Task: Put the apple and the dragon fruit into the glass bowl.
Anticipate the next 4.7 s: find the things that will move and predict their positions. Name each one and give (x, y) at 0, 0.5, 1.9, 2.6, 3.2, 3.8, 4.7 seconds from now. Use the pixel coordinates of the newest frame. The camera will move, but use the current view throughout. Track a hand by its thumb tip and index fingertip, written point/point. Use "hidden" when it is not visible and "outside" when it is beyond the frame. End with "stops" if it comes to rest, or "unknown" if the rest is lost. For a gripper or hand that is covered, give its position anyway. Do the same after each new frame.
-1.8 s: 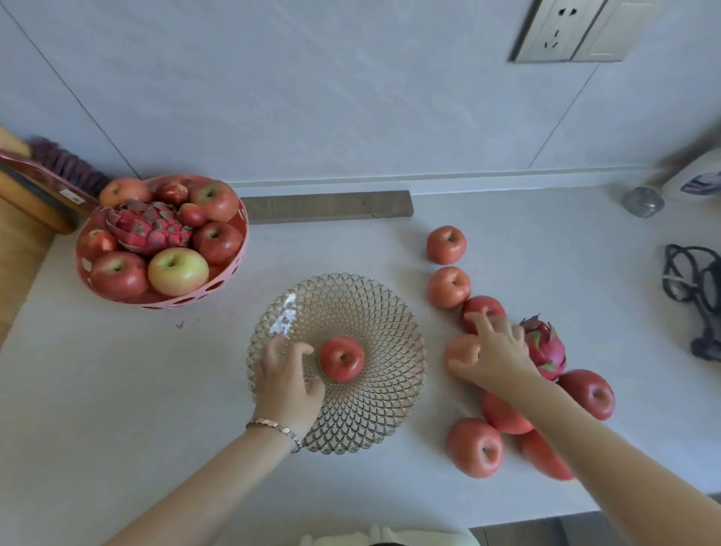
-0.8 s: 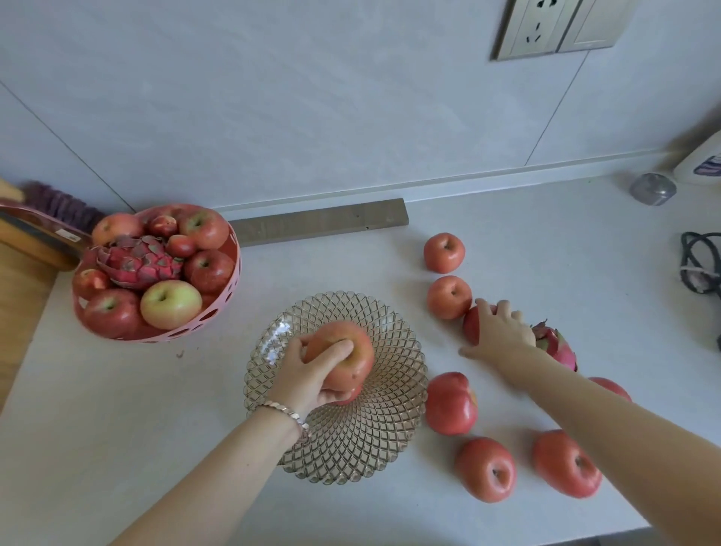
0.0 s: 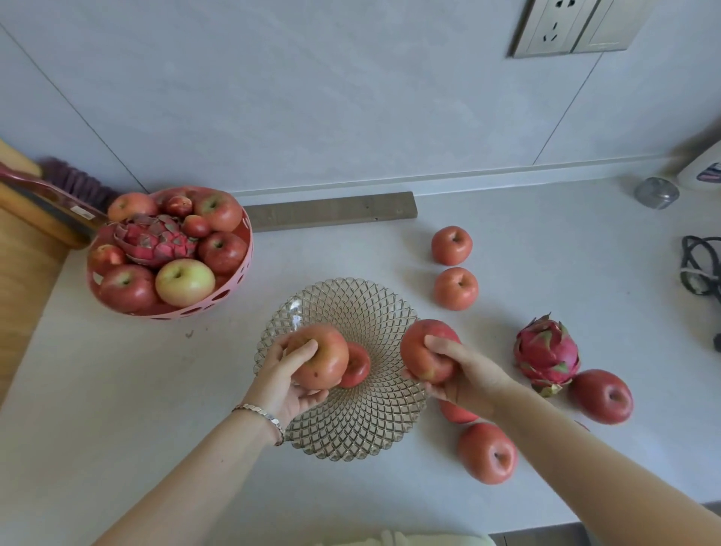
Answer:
pale red-yellow apple: (317, 356) (303, 362) (305, 361) (309, 359) (305, 373) stops
red apple: (430, 350) (387, 343) (397, 351) stops
orange-red apple: (455, 288) (455, 288) (455, 288) (442, 281) (329, 306) (331, 315) (330, 314)
red apple: (451, 245) (451, 245) (451, 245) (451, 245) (451, 245) (451, 245) (433, 267)
left hand: (321, 348)/(310, 332) (326, 384)/(307, 335) (325, 383)/(309, 319) (331, 365)/(321, 319) (342, 331)/(341, 279) (329, 338)/(355, 301) (349, 355)/(350, 303)
right hand: (419, 338)/(407, 337) (382, 327)/(402, 338) (339, 387)/(347, 321) (429, 292)/(444, 261) (371, 295)/(369, 280) (386, 323)/(377, 316) (434, 258)/(420, 256)

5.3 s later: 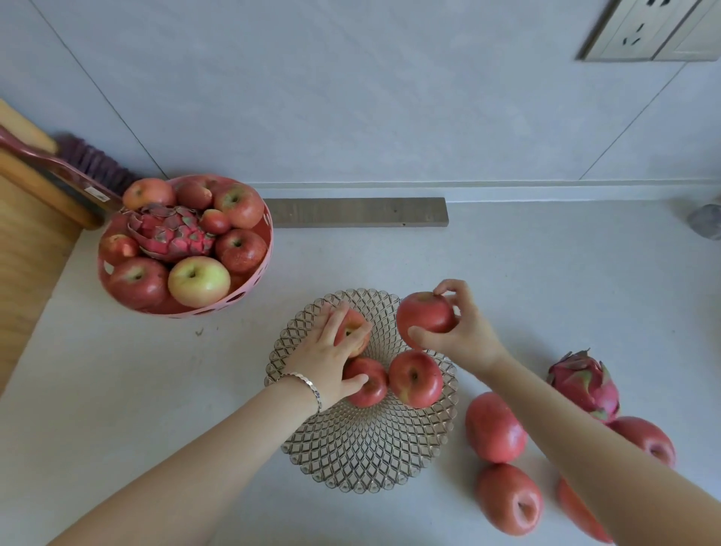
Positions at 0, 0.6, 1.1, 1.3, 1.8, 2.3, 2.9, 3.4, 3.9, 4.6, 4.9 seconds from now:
pale red-yellow apple: (320, 394) (320, 394) (320, 394) (320, 394) (320, 394) (319, 381) (316, 379) (322, 383) (310, 379) stops
red apple: (416, 378) (416, 378) (412, 375) (413, 380) (412, 394) (408, 394) (413, 398) stops
red apple: (425, 319) (388, 324) (395, 326) (397, 327) (398, 342) (392, 341) stops
red apple: (495, 427) (495, 427) (495, 427) (495, 427) (495, 427) (495, 427) (495, 427) (500, 437) (453, 463) (343, 451) (347, 449)
left hand: (367, 373)/(371, 317) (352, 353)/(357, 315) (395, 353)/(409, 300) (402, 350)/(414, 307) (389, 369)/(420, 321) (333, 399)/(331, 324) (330, 403)/(311, 354) (346, 402)/(338, 345) (429, 447)/(415, 408) (361, 469)/(335, 418) (367, 465)/(339, 398)
right hand: (410, 330)/(433, 294) (371, 345)/(391, 325) (393, 393)/(406, 333) (402, 407)/(411, 343) (392, 413)/(412, 360) (367, 412)/(395, 322) (361, 406)/(368, 328) (474, 424)/(498, 376) (412, 474)/(440, 379) (389, 483)/(386, 435) (429, 478)/(427, 433)

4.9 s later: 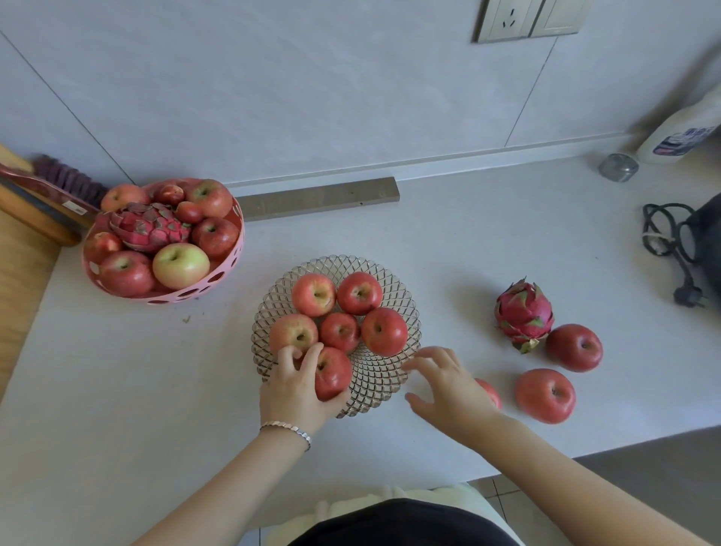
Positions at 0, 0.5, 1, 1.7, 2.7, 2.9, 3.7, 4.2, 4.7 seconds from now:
red apple: (328, 373) (327, 372) (326, 370) (323, 373) (321, 374) (320, 374) (311, 370) stops
red apple: (484, 395) (468, 395) (367, 379) (368, 375) (368, 371) (367, 370) stops
left hand: (350, 393)/(319, 345) (349, 391)/(315, 350) (349, 390)/(315, 347) (350, 388)/(308, 349) (340, 391)/(320, 346) (341, 389)/(318, 344) (339, 373)/(283, 322) (312, 344)/(277, 312) (336, 393)/(277, 326)
right hand: (402, 391)/(397, 359) (455, 419)/(462, 364) (359, 408)/(365, 352) (360, 378)/(372, 384) (370, 409)/(364, 349) (380, 419)/(365, 352) (343, 372)/(361, 308) (338, 344)/(354, 305) (357, 398)/(391, 313)

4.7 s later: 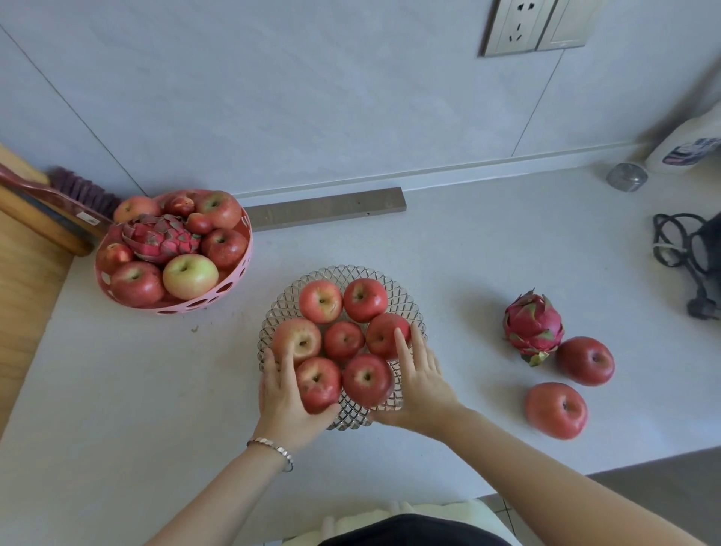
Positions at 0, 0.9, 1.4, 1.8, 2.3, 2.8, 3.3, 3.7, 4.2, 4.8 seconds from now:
pink dragon fruit: (533, 326) (533, 326) (533, 326) (533, 326) (531, 324) (462, 303) (360, 320) (360, 321) (360, 312) (360, 312)
large light red apple: (555, 410) (509, 399) (347, 329) (337, 313) (329, 314) (324, 308) (319, 304) (314, 306) (309, 320) (306, 333)
left hand: (343, 405)/(285, 338) (400, 394)/(383, 319) (370, 358)/(356, 295) (343, 337)/(357, 289) (343, 336)/(336, 288) (346, 333)/(326, 282) (323, 334)/(318, 271) (318, 285)/(301, 272) (300, 302)/(282, 313) (322, 360)/(292, 306)
right hand: (364, 411)/(398, 325) (483, 399)/(499, 368) (380, 350)/(378, 331) (432, 348)/(427, 340) (508, 324)/(543, 301) (434, 299)/(466, 274) (345, 305)/(377, 291) (355, 326)/(405, 308) (400, 300)/(429, 306) (407, 318)/(421, 306)

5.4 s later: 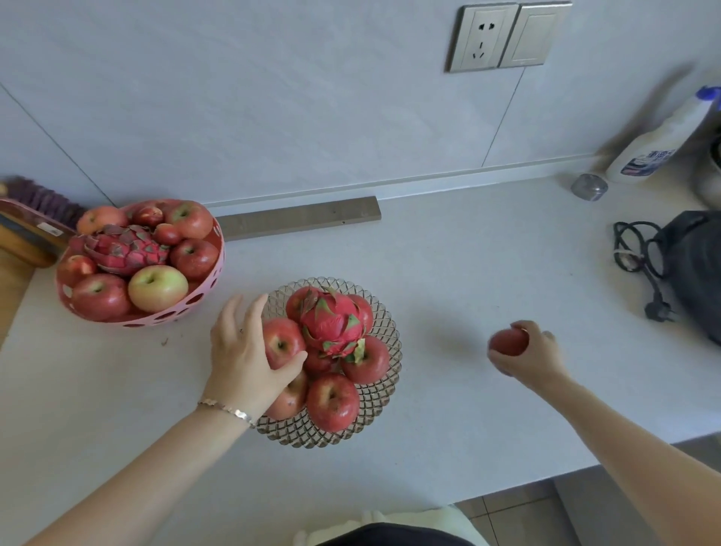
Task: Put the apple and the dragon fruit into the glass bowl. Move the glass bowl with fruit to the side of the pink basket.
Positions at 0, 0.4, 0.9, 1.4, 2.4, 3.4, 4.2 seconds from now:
patterned glass bowl: (318, 362) (318, 362) (318, 362) (318, 362) (318, 362) (318, 360) (299, 262)
pink dragon fruit: (332, 323) (332, 323) (332, 323) (332, 323) (332, 323) (328, 318) (306, 220)
pale red-yellow apple: (285, 395) hidden hidden hidden hidden (278, 394) (264, 283)
red apple: (358, 314) (358, 314) (358, 314) (358, 314) (358, 314) (336, 307) (315, 207)
orange-red apple: (302, 304) (302, 304) (302, 304) (302, 304) (302, 304) (292, 302) (280, 211)
red apple: (332, 403) (332, 403) (332, 403) (332, 403) (332, 403) (333, 405) (305, 287)
red apple: (366, 359) (366, 359) (366, 359) (366, 359) (366, 359) (369, 354) (340, 263)
large light red apple: (279, 343) (279, 343) (279, 343) (279, 343) (279, 343) (277, 344) (265, 240)
dark red apple: (510, 347) (356, 362) (311, 384) (315, 382) (304, 387) (317, 379) (292, 262)
left hand: (301, 356)/(264, 297) (375, 402)/(358, 318) (338, 410)/(309, 356) (339, 420)/(310, 364) (319, 427)/(301, 368) (246, 347)/(254, 376) (241, 256)/(241, 277)
right hand: (493, 355)/(510, 330) (368, 341)/(327, 350) (331, 384)/(331, 350) (358, 379)/(349, 366) (354, 384)/(348, 363) (349, 370)/(366, 373) (328, 274)/(337, 281)

